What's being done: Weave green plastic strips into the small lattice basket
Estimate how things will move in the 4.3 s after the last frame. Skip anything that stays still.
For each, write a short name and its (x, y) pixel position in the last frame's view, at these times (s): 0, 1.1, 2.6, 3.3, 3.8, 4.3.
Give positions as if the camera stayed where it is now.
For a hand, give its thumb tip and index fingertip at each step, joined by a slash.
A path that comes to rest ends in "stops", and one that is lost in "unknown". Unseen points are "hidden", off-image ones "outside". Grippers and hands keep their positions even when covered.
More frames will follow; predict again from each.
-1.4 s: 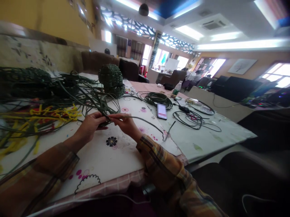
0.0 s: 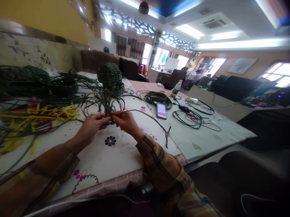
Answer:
small green lattice basket: (108, 112) (110, 114) (107, 115) (105, 113) (106, 114) (114, 108)
long green plastic strip: (149, 116) (151, 106) (150, 122) (142, 136) (147, 136) (176, 130)
left hand: (114, 118)/(110, 118) (117, 122)/(111, 122) (109, 110)/(106, 115) (112, 116)/(109, 119) (110, 115)/(107, 118) (98, 109)/(95, 107)
right hand: (112, 116)/(108, 116) (112, 120)/(114, 120) (117, 111)/(121, 115) (114, 115)/(117, 122) (116, 115)/(118, 121) (129, 108)/(131, 110)

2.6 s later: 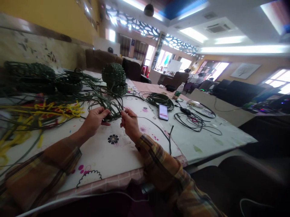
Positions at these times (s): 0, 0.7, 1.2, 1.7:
small green lattice basket: (111, 113) (110, 112) (110, 113) (118, 107)
long green plastic strip: (153, 122) (144, 136) (149, 136) (178, 132)
left hand: (114, 109)/(110, 114) (117, 115)/(113, 118) (115, 114)/(111, 117) (103, 108)/(99, 105)
right hand: (120, 110)/(124, 115) (118, 114)/(121, 121) (120, 114)/(121, 120) (132, 108)/(134, 110)

